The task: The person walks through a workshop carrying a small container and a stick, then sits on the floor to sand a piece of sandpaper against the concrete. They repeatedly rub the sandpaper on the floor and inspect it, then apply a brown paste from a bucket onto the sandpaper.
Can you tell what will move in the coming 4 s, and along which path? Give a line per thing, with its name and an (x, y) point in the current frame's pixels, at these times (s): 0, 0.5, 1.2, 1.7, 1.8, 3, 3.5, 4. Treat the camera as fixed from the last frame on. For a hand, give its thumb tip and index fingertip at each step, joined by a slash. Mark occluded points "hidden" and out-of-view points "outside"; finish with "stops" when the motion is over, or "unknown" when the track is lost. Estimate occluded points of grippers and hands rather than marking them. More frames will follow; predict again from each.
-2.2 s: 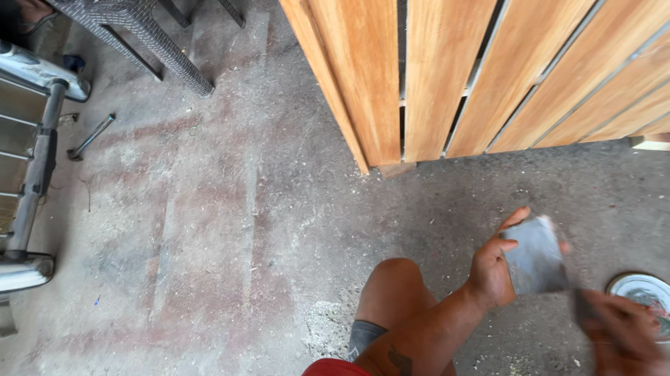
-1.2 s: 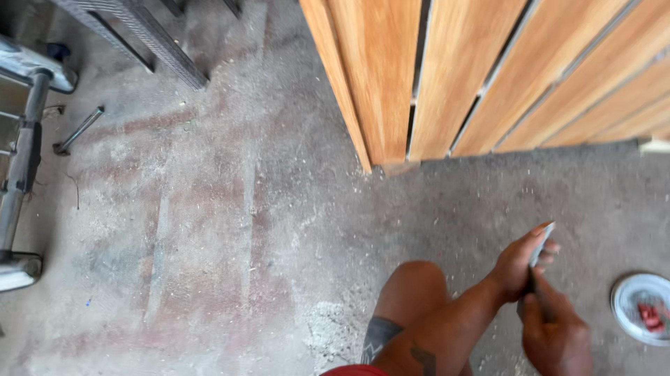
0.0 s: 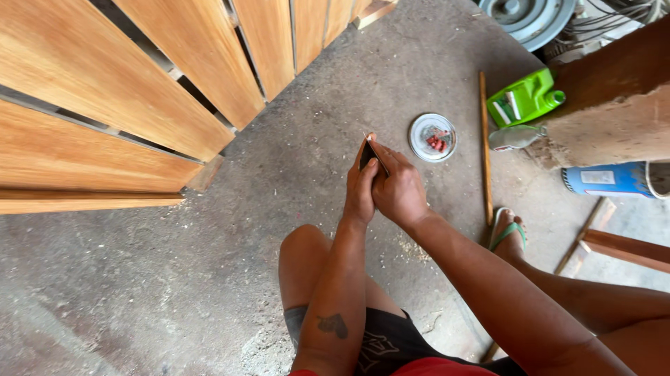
grey metal scraper plate: (365, 155) (382, 150) (383, 153) (371, 163) (358, 160) (412, 198) (361, 189) (424, 226)
tarnished metal scraper plate: (377, 156) (392, 145) (386, 149) (382, 151) (377, 151) (432, 187) (423, 216) (440, 173)
left hand: (372, 163)/(372, 139) (385, 157)/(391, 140) (385, 165)/(393, 150) (372, 171)/(376, 171) (361, 167)/(366, 168) (413, 191)/(418, 175) (351, 186)/(347, 178) (402, 227)/(410, 225)
right hand: (379, 164)/(374, 139) (391, 159)/(386, 140) (390, 166)/(386, 138) (380, 171)/(380, 139) (386, 171)/(376, 139) (430, 159)/(438, 139) (436, 223)/(421, 207) (451, 184)/(432, 165)

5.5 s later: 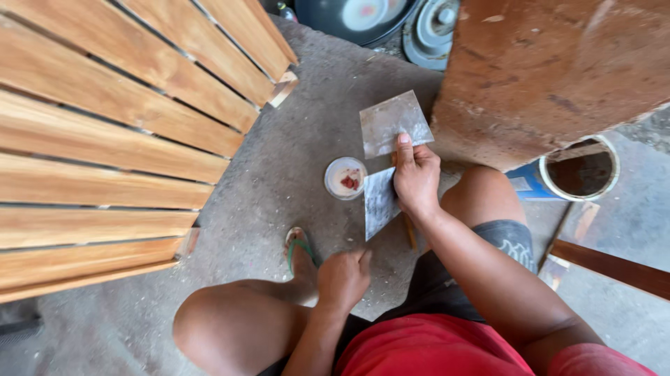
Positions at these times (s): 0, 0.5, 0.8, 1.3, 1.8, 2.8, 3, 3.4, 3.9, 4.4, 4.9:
grey metal scraper plate: (380, 202) (374, 288) (364, 266) (401, 262) (530, 241) (528, 213) (523, 219) (512, 209) (478, 204) (480, 205) (292, 195)
tarnished metal scraper plate: (395, 123) (427, 211) (652, 236) (537, 165) (565, 193) (602, 200) outside outside outside outside (667, 244)
paste-coated wooden stirring stick: (576, 153) (576, 153) (576, 153) hidden hidden (597, 169) outside (639, 234) (618, 258) outside hidden
left hand: (366, 262)/(361, 267) (384, 253)/(394, 258) (391, 232)/(390, 242) (433, 232)/(433, 241) (544, 195)/(545, 169) (558, 193)/(527, 161) (533, 203)/(529, 199) (493, 188)/(504, 177) (464, 186)/(481, 177) (456, 192)/(468, 178) (270, 207)/(273, 186)
right hand: (402, 138)/(395, 164) (450, 222)/(439, 214) (669, 183)/(617, 193) (553, 146)/(555, 150) (593, 175)/(585, 184) (606, 183)/(592, 189) outside outside outside outside outside/(649, 202)

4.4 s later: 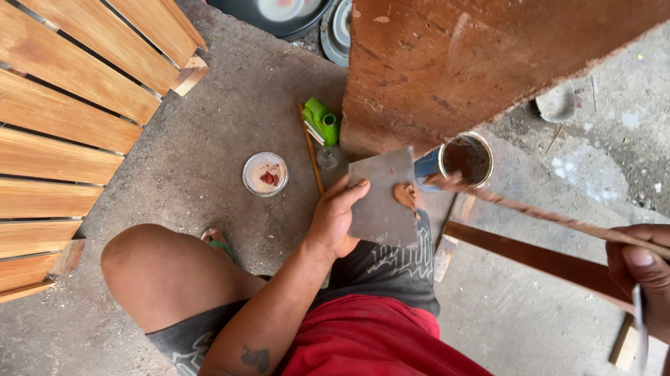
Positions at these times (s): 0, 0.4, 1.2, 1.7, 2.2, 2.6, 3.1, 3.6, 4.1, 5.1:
grey metal scraper plate: (383, 197) (192, 193) (105, 236) (176, 219) (182, 219) (182, 218) (187, 217) (190, 218) (191, 217) (222, 213)
tarnished metal scraper plate: (640, 329) (519, 222) (282, 191) (277, 182) (281, 184) (259, 176) (266, 186) (287, 186) (289, 187) (280, 181)
left hand: (363, 185)/(374, 172) (163, 208)/(167, 184) (84, 242)/(88, 234) (163, 223)/(168, 215) (168, 223)/(172, 215) (168, 223)/(172, 215) (173, 222)/(178, 214) (176, 221)/(182, 214) (178, 221)/(185, 214) (212, 217)/(218, 213)
right hand: (614, 244)/(600, 254) (533, 181)/(508, 190) (281, 192)/(272, 184) (286, 187)/(276, 179) (287, 187)/(281, 178) (267, 197)/(255, 192) (273, 189)/(264, 186) (291, 189)/(291, 182) (292, 189)/(292, 181) (284, 184)/(285, 179)

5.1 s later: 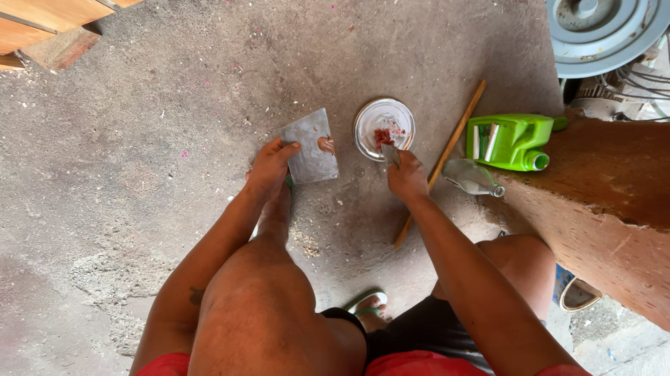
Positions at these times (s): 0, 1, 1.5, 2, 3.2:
grey metal scraper plate: (310, 147) (312, 146) (312, 147) (313, 148) (330, 160)
tarnished metal scraper plate: (390, 155) (385, 159) (384, 167) (385, 165) (411, 193)
round can lid with red paste: (384, 129) (384, 129) (384, 129) (384, 139) (388, 174)
left hand: (297, 146)/(303, 144) (297, 147)/(302, 143) (298, 148)/(302, 144) (298, 148)/(303, 144) (315, 154)/(319, 149)
right hand: (395, 164)/(396, 155) (396, 173)/(386, 155) (397, 180)/(383, 165) (401, 174)/(388, 165) (412, 187)/(408, 176)

